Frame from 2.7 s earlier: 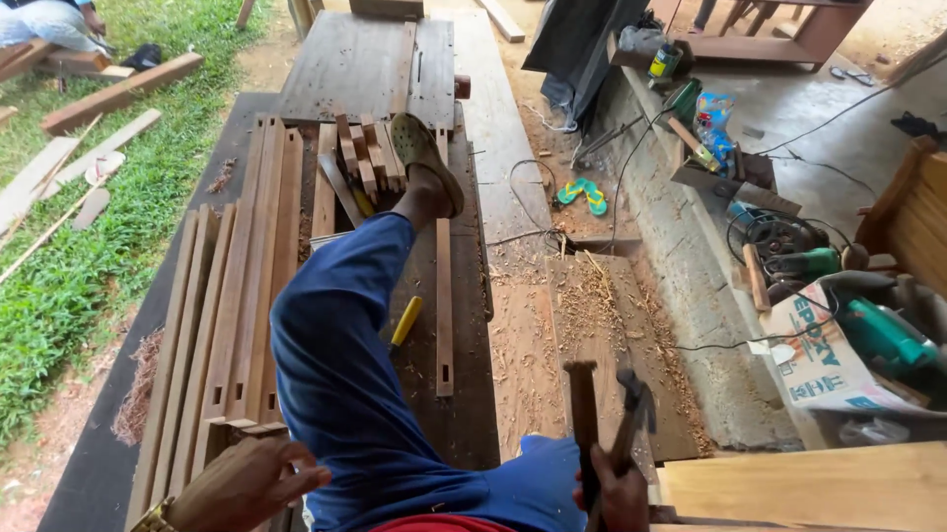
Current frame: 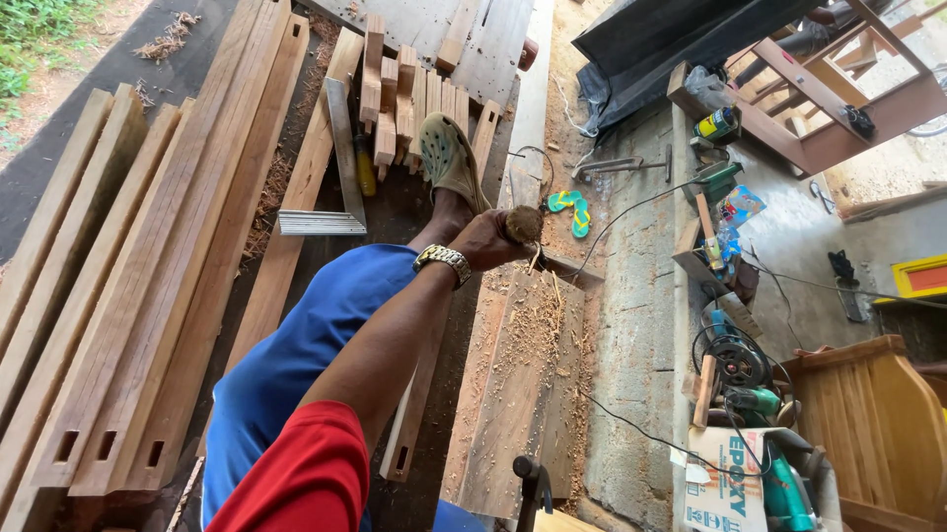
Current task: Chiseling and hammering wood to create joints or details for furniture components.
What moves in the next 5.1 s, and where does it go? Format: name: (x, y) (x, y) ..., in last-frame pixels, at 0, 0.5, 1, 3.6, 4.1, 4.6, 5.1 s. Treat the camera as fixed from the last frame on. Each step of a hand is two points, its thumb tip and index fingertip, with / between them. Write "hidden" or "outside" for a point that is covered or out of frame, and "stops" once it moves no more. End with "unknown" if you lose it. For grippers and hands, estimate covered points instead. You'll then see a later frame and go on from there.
claw hammer: hidden hidden (560, 458) hidden hidden hidden (615, 224)
wooden-handled chisel: (519, 228) (516, 219) (517, 222) (485, 221) (495, 218) stops
left hand: (535, 254)/(536, 239) (530, 247)/(526, 234) (527, 247)/(526, 235) (508, 245)/(504, 226) (522, 239)/(512, 230) (522, 238)/(506, 235) (520, 236)/(514, 220)

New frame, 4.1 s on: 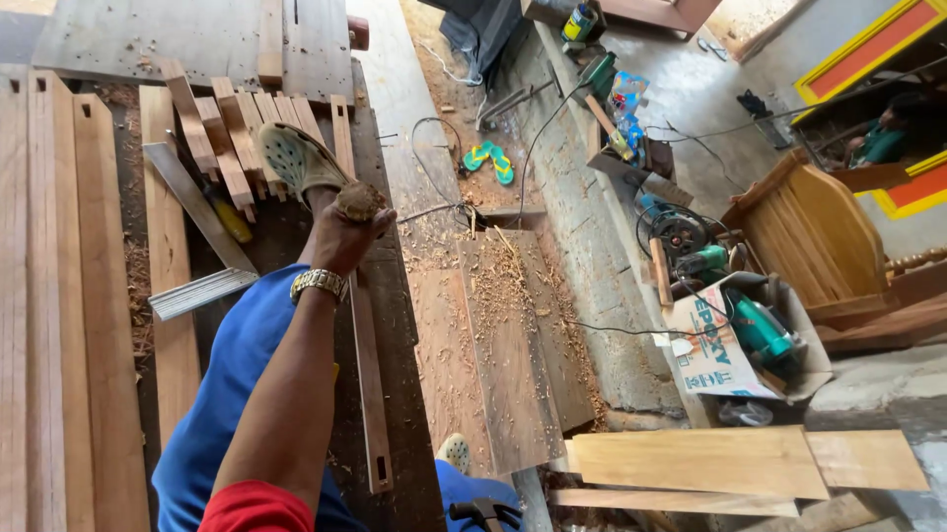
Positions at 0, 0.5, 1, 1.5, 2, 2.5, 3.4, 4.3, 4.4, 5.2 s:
claw hammer: hidden hidden (419, 162) (404, 155) (420, 219) (430, 220) (389, 234) (413, 211) (375, 255) (438, 213)
wooden-handled chisel: (357, 205) (360, 201) (367, 200) (367, 197) (367, 192) (371, 200) (360, 210) (369, 231) (365, 238) (368, 239)
left hand: (392, 213)/(381, 209) (394, 212)/(380, 216) (392, 212)/(383, 198) (390, 210)/(382, 196) (388, 208)/(379, 200) (395, 216)/(383, 210) (387, 224)/(378, 214) (390, 244)/(383, 228) (392, 247)/(382, 230) (392, 252)/(383, 239)

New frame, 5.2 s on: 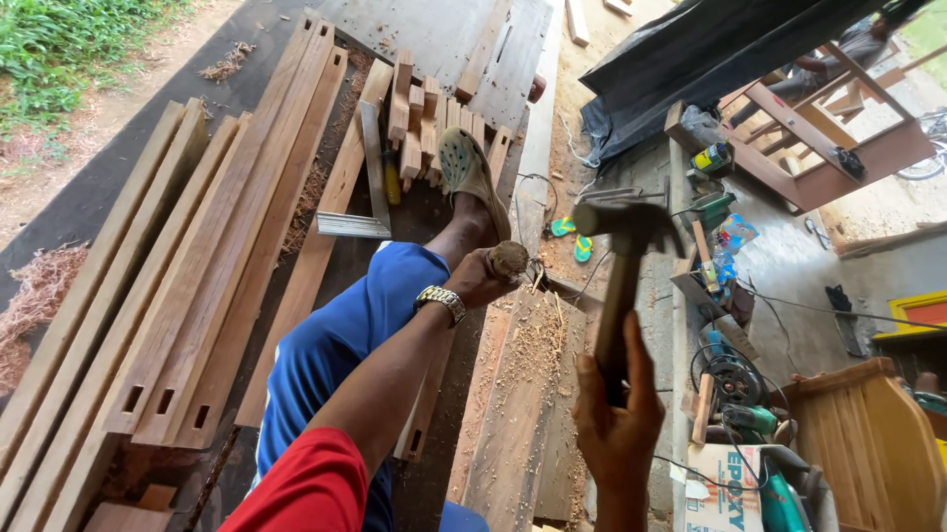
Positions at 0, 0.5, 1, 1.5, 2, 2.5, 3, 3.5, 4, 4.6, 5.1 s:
claw hammer: (621, 281) (539, 304) (580, 306) (606, 305) (645, 296) (541, 302) (571, 330) (609, 328) (534, 339) (592, 355) (534, 357)
wooden-handled chisel: (506, 262) (506, 273) (508, 271) (507, 277) (506, 278) (505, 283) (500, 279) (499, 293) (490, 299) (498, 308) (483, 319)
left hand: (520, 282)/(517, 268) (520, 287)/(512, 278) (520, 292)/(516, 273) (518, 300)/(514, 287) (518, 302)/(513, 289) (519, 303)/(514, 288) (515, 303)/(511, 287) (513, 315)/(509, 299) (511, 313)/(508, 296) (513, 330)/(506, 317) (507, 335)/(501, 320)
right hand: (585, 359)/(633, 317) (528, 364)/(554, 315) (558, 376)/(593, 331) (577, 383)/(620, 335) (593, 371)/(652, 333) (534, 369)/(563, 327) (547, 399)/(585, 353) (576, 404)/(622, 359) (522, 409)/(550, 358) (562, 426)/(607, 383) (520, 426)/(549, 373)

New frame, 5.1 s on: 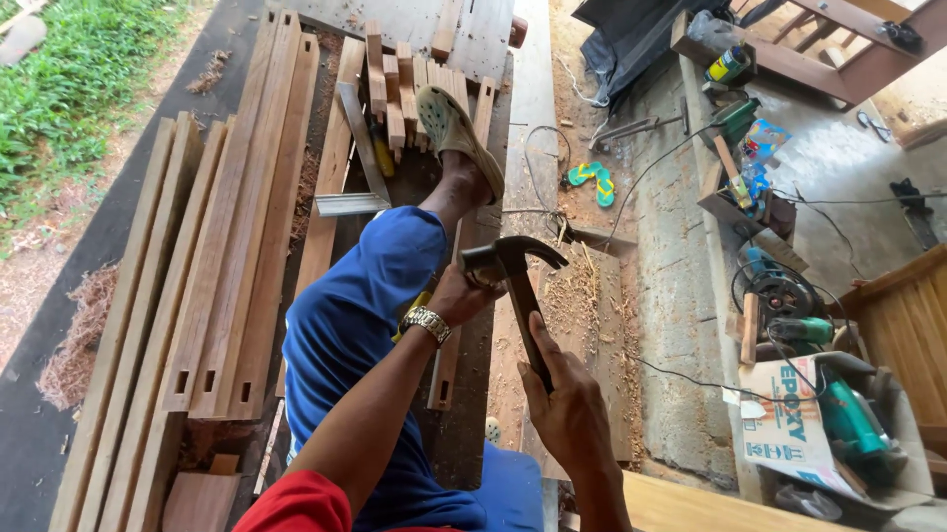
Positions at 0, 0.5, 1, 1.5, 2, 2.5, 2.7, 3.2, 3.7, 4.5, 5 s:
claw hammer: (522, 299) (547, 311) (602, 309) (527, 323) (554, 322) (556, 322) (520, 337) (545, 336) (608, 330) (532, 344) (559, 347)
wooden-handled chisel: (479, 276) (481, 271) (482, 281) (481, 286) (480, 290) (481, 293) (477, 302) (476, 297) (477, 304) (473, 311) (468, 318)
left hand: (505, 288)/(498, 275) (504, 286)/(495, 276) (506, 300)/(497, 287) (505, 298)/(498, 281) (502, 308)/(491, 300) (503, 312)/(495, 301) (498, 311)/(491, 301) (500, 315)/(486, 309) (500, 324)/(493, 311) (498, 327)/(483, 324) (495, 336)/(485, 328)
right hand: (520, 366)/(539, 310) (537, 388)/(564, 333) (568, 387)/(613, 342) (523, 393)/(547, 338) (543, 396)/(571, 342) (537, 400)/(571, 353) (517, 405)/(540, 347) (535, 406)/(563, 352) (569, 408)/(621, 365) (533, 423)/(555, 365) (552, 430)/(584, 375)

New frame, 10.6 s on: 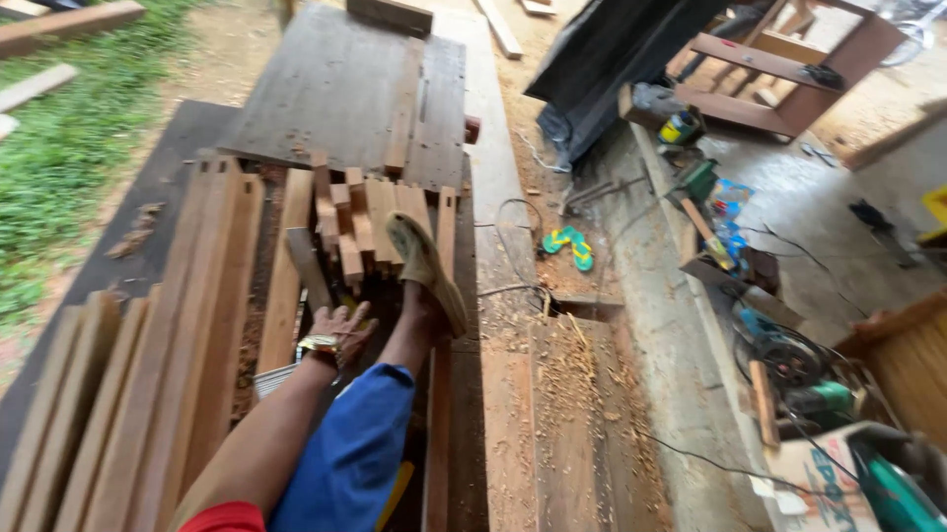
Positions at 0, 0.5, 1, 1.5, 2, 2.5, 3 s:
yellow-handled chisel: (348, 301) (357, 297) (309, 334) (360, 494) (394, 521) (402, 527) outside
left hand: (358, 337)/(374, 321) (367, 332)/(374, 326) (300, 346)/(310, 324) (346, 467)/(347, 435) (430, 506)/(420, 508) (435, 502)/(423, 514) (445, 513)/(431, 521)

